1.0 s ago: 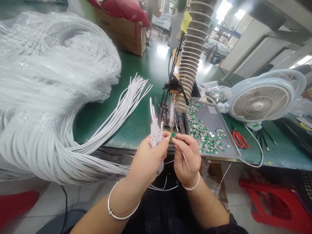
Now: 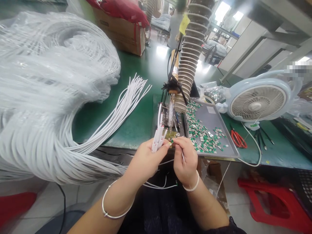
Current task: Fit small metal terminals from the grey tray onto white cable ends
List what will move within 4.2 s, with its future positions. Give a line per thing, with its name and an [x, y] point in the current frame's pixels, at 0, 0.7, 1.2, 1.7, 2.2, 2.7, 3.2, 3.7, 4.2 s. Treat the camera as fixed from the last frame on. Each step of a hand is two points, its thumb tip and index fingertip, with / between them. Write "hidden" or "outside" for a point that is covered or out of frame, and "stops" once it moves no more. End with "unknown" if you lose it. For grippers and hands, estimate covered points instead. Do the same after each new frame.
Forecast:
bunch of white cables: [158, 139] [157, 132] [157, 132] [157, 139] [146, 148] [145, 150] [147, 151] [149, 152] [157, 159]
thin solder wire: [183, 157] [188, 157] [188, 156] [185, 159] [190, 169] [168, 175] [164, 187] [173, 175] [183, 171]
small green board with metal terminal: [172, 141] [170, 133] [170, 133] [169, 138] [179, 150] hidden hidden hidden hidden
left hand: [153, 143]/[154, 146] [151, 136]/[151, 137] [152, 136]/[151, 138] [151, 142]/[151, 143] [143, 148]/[145, 147] [139, 142]/[142, 145] [142, 147]/[148, 150] [144, 149]/[148, 150] [153, 159]/[154, 166]
right hand: [161, 145]/[155, 141] [161, 144]/[155, 139] [160, 144]/[154, 138] [160, 148]/[153, 144] [165, 159]/[159, 154] [140, 165]/[138, 160] [142, 163]/[136, 164] [149, 163]/[145, 167] [154, 160]/[153, 163]

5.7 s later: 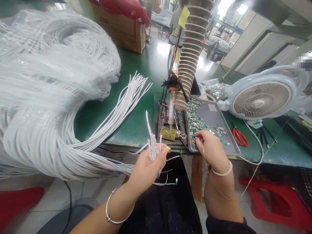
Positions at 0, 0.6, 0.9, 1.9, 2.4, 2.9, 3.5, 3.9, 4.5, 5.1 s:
bunch of white cables: [154, 149] [155, 147] [156, 147] [154, 137] [154, 133] [154, 130] [154, 129] [154, 131] [156, 137] [158, 133]
thin solder wire: [204, 153] [189, 154] [185, 157] [187, 160] [185, 157] [184, 155] [184, 155] [185, 155] [182, 153] [192, 152]
small green board with metal terminal: hidden [176, 146] [173, 147] [171, 138] [171, 135] [172, 132] [172, 131] [172, 134] [171, 143] [171, 135]
left hand: [150, 149]/[151, 150] [153, 146]/[154, 147] [153, 147]/[154, 148] [154, 140]/[152, 139] [153, 137]/[151, 136] [154, 134]/[152, 134] [154, 134]/[153, 133] [154, 135]/[153, 134] [152, 142]/[150, 147] [152, 140]/[152, 142]
right hand: [180, 137]/[177, 136] [164, 147]/[162, 146] [160, 148]/[158, 149] [162, 150]/[158, 144] [160, 146]/[155, 140] [160, 142]/[154, 136] [160, 142]/[154, 135] [160, 143]/[154, 137] [160, 143]/[155, 144] [165, 144]/[160, 138]

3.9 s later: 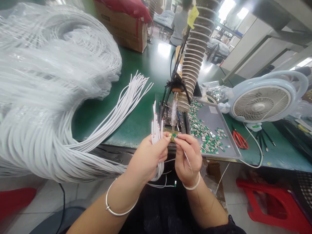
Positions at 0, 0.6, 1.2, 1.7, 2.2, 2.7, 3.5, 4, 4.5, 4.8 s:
bunch of white cables: [156, 133] [158, 138] [160, 135] [158, 129] [158, 129] [158, 140] [143, 147] [143, 147] [158, 155] [159, 157]
thin solder wire: [188, 159] [184, 156] [195, 156] [190, 156] [190, 156] [187, 159] [168, 182] [171, 184] [167, 194] [168, 192]
small green board with metal terminal: [175, 136] [173, 145] [173, 137] [172, 131] [172, 132] [172, 139] [181, 153] hidden hidden hidden
left hand: [156, 137]/[154, 136] [154, 143]/[152, 149] [154, 142]/[153, 144] [154, 136]/[153, 138] [155, 135]/[153, 138] [155, 144]/[153, 147] [139, 145]/[141, 152] [141, 144]/[141, 149] [153, 169]/[153, 154] [149, 169]/[154, 158]
right hand: [162, 145]/[157, 139] [162, 145]/[157, 146] [167, 147]/[163, 140] [162, 143]/[157, 139] [161, 143]/[156, 138] [161, 148]/[155, 143] [151, 172]/[140, 167] [148, 170]/[141, 165] [136, 170]/[135, 159] [138, 172]/[131, 162]

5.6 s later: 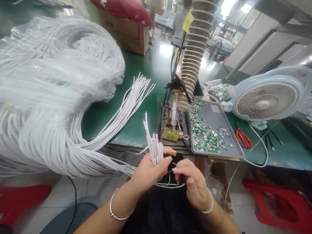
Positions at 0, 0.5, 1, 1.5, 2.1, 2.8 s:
bunch of white cables: [156, 151] [151, 152] [159, 156] [151, 146] [148, 143] [154, 142]
thin solder wire: [183, 174] [178, 164] [183, 169] [234, 157] [216, 157] [202, 157]
left hand: [155, 155]/[157, 154] [152, 153]/[150, 156] [158, 158]/[157, 163] [150, 148]/[150, 149] [148, 144]/[148, 145] [153, 142]/[150, 142]
right hand: [173, 181]/[156, 170] [179, 173]/[162, 168] [180, 176]/[166, 165] [204, 139]/[198, 137] [187, 133]/[181, 133] [180, 132]/[176, 134]

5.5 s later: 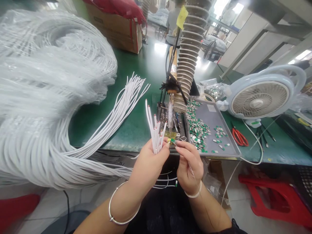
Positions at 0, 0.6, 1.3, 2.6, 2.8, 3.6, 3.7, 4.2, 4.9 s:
bunch of white cables: [157, 140] [156, 136] [156, 136] [157, 137] [158, 135] [156, 133] [156, 133] [157, 142] [154, 150]
thin solder wire: [191, 169] [189, 163] [190, 164] [191, 158] [191, 156] [193, 159] [193, 159] [188, 160] [212, 156]
small green board with metal terminal: [173, 140] [173, 136] [173, 137] [170, 139] [170, 136] [170, 134] [170, 134] [170, 140] [185, 167]
left hand: [153, 142]/[152, 140] [152, 137]/[152, 138] [151, 138]/[152, 138] [151, 142]/[150, 144] [151, 140]/[152, 140] [151, 136]/[150, 138] [151, 136]/[151, 138] [151, 143]/[152, 146] [147, 158]/[147, 153]
right hand: [164, 155]/[158, 149] [163, 152]/[157, 144] [163, 151]/[158, 144] [166, 149]/[162, 143] [165, 148]/[160, 142] [164, 145]/[158, 140] [164, 145]/[158, 140] [164, 150]/[158, 145] [184, 142]/[180, 140]

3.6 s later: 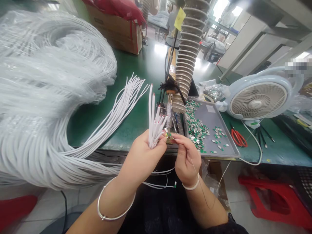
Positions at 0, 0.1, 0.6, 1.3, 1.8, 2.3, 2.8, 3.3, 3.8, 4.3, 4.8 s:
bunch of white cables: [155, 133] [155, 133] [156, 142] [152, 150] [150, 148] [145, 151] [152, 154] [152, 147] [153, 148] [154, 148] [154, 141]
thin solder wire: [191, 159] [191, 159] [187, 161] [211, 157] [207, 155] [211, 155] [191, 166] [186, 161] [184, 162] [183, 161] [188, 165]
small green board with metal terminal: [169, 135] [169, 134] [168, 140] [183, 167] [184, 170] [179, 184] [185, 199] [186, 194] [187, 198] [188, 199] [192, 193]
small green board with metal terminal: hidden hidden hidden hidden hidden [199, 138] [174, 147] [172, 149] [170, 148] [170, 149] [170, 142]
left hand: [150, 136]/[149, 138] [150, 136]/[149, 138] [149, 143]/[150, 147] [145, 158]/[146, 153] [146, 154]/[145, 153] [144, 155]/[139, 156] [148, 157]/[150, 160] [148, 148]/[149, 151] [150, 149]/[152, 149] [151, 149]/[152, 151] [151, 142]/[150, 142]
right hand: [163, 145]/[157, 140] [162, 145]/[157, 140] [163, 150]/[156, 145] [183, 142]/[179, 140] [181, 140]/[178, 141] [184, 141]/[180, 141] [161, 153]/[155, 153] [160, 149]/[154, 150] [157, 149]/[153, 150] [158, 150]/[153, 150] [164, 156]/[161, 148]

